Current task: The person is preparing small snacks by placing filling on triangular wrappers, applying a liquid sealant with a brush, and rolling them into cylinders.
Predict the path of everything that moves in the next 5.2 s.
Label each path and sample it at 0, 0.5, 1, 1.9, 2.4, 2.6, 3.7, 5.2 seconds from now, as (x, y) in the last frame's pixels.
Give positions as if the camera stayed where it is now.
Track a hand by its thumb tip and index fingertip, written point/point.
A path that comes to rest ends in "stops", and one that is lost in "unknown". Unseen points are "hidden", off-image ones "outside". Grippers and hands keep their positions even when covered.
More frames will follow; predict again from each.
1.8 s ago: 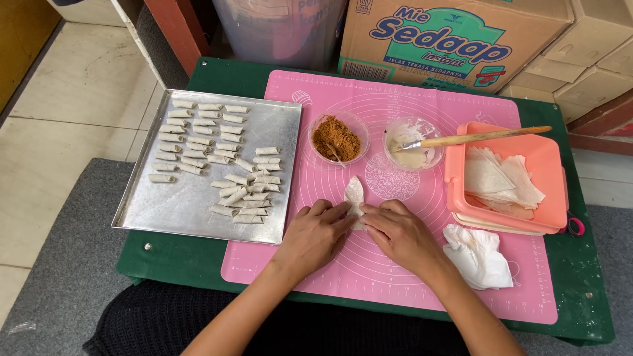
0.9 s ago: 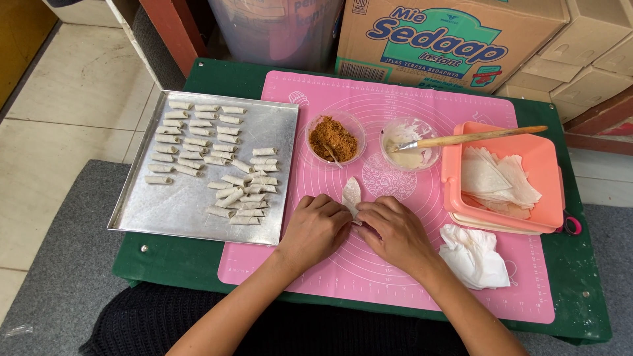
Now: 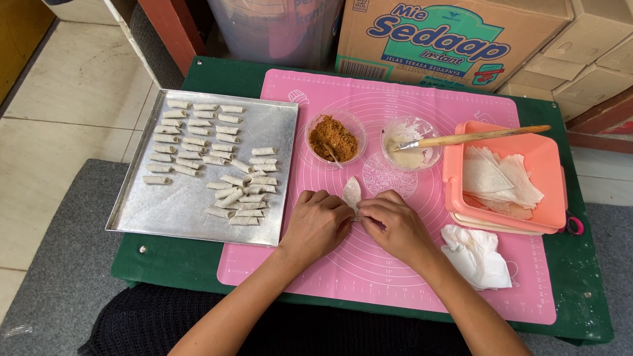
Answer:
left hand: (347, 221)/(343, 220) (347, 218)/(345, 217) (346, 213)/(344, 212) (346, 213)/(346, 208) (343, 209)/(344, 205) (344, 203)/(344, 204) (345, 203)/(346, 203) (345, 195)/(346, 194)
right hand: (363, 217)/(357, 217) (362, 215)/(360, 214) (359, 214)/(359, 217) (365, 210)/(361, 209) (363, 208)/(358, 206) (363, 205)/(358, 203) (358, 207)/(359, 207) (360, 196)/(359, 200)

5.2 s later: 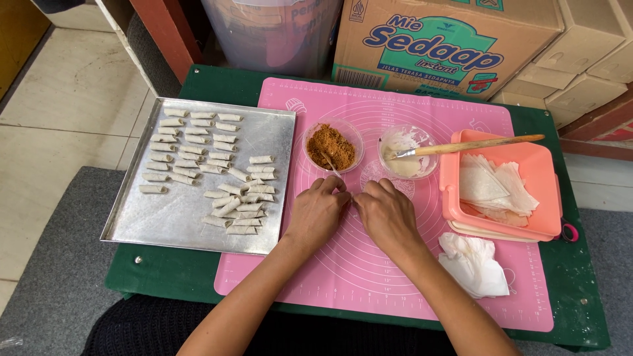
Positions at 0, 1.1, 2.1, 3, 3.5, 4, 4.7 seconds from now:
left hand: (344, 202)/(345, 202) (332, 207)/(336, 206) (384, 206)/(391, 197) (469, 187)/(472, 187) (468, 184)/(469, 189) (472, 185)/(471, 189) (475, 185)/(473, 188)
right hand: (359, 203)/(358, 208) (352, 215)/(355, 211) (392, 206)/(393, 191) (503, 199)/(495, 195) (513, 196)/(502, 193) (504, 198)/(495, 195) (509, 192)/(499, 190)

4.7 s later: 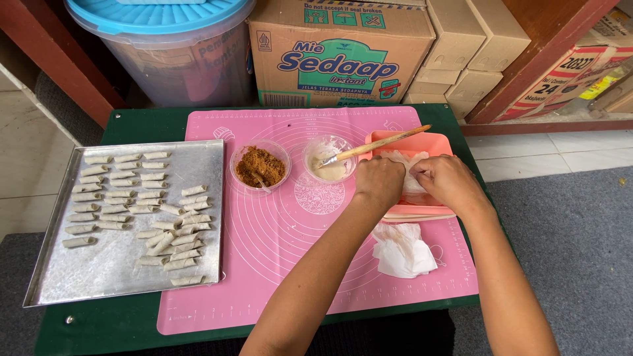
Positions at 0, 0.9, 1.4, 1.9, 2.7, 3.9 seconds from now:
white triangular wrapper: (411, 175) (372, 184) (299, 231) (306, 234) (290, 232) (287, 231)
small clear plastic spoon: (262, 183) (262, 183) (262, 183) (262, 183) (262, 183) (281, 169)
left hand: (390, 176)/(391, 180) (349, 178)/(356, 169) (303, 253)/(303, 255) (290, 251)/(294, 239) (286, 266)/(285, 250) (246, 188)/(229, 170)
right hand: (419, 177)/(412, 177) (383, 176)/(378, 168) (300, 218)/(293, 220) (312, 209)/(307, 202) (296, 198)/(296, 188) (281, 176)/(287, 182)

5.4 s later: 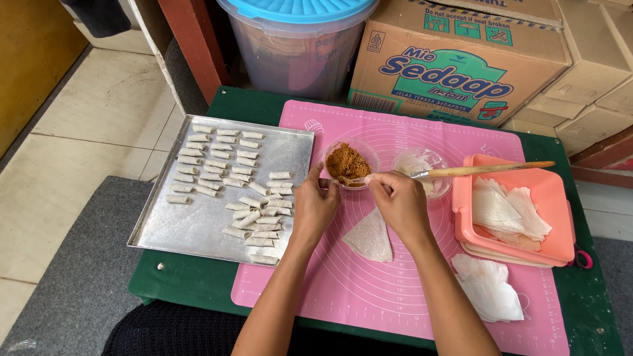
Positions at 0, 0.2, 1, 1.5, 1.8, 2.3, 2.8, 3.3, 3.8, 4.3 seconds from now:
small clear plastic spoon: (360, 180) (359, 178) (371, 175) (362, 179) (362, 180) (359, 179) (353, 176) (377, 174) (397, 228) (392, 237)
left hand: (335, 184)/(322, 163) (334, 185)/(323, 163) (335, 184)/(323, 162) (330, 175)/(319, 156) (328, 176)/(319, 157) (328, 176)/(324, 160) (327, 177)/(325, 161) (326, 177)/(323, 161) (332, 200)/(323, 178) (352, 251)/(353, 247)
right hand: (368, 183)/(365, 183) (372, 181)/(366, 185) (381, 176)/(385, 186) (373, 181)/(375, 188) (373, 181)/(369, 188) (370, 183)/(365, 183) (365, 177)/(360, 183) (399, 176)/(391, 180) (417, 225)/(410, 230) (411, 240)/(405, 243)

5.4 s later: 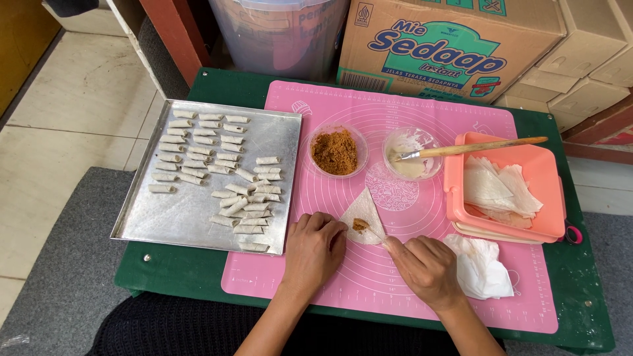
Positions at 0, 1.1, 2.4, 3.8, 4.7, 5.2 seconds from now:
small clear plastic spoon: (374, 231) (363, 165) (342, 164) stops
wooden-handled brush: (471, 147) (471, 147) (480, 140) (453, 186) (448, 192) (474, 180)
left hand: (341, 232)/(344, 226) (340, 235)/(343, 230) (389, 196)/(391, 177) (340, 232)/(343, 223) stops
right hand: (387, 241)/(388, 238) (376, 169)/(374, 167) (507, 132)/(517, 131) (482, 180)/(494, 186) (477, 184)/(488, 188) (511, 176)/(524, 179)

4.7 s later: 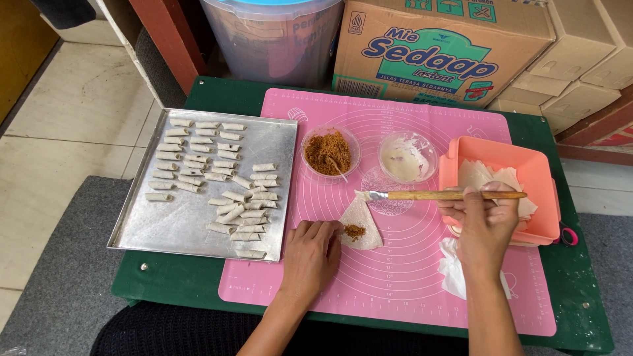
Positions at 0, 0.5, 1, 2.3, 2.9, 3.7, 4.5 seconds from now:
wooden-handled brush: (442, 195) (467, 182) (469, 156) (464, 157) stops
left hand: (335, 237)/(339, 227) (336, 237)/(339, 228) (337, 239)/(340, 228) (335, 238)/(332, 237) (350, 235)/(353, 228) (351, 237)/(354, 227) (348, 246)/(358, 230)
right hand: (470, 187)/(481, 190) (503, 178)/(516, 181) (491, 153)/(500, 146) (360, 258)/(353, 250) (372, 256)/(371, 245) (366, 243)/(369, 236) (368, 246)/(360, 235)

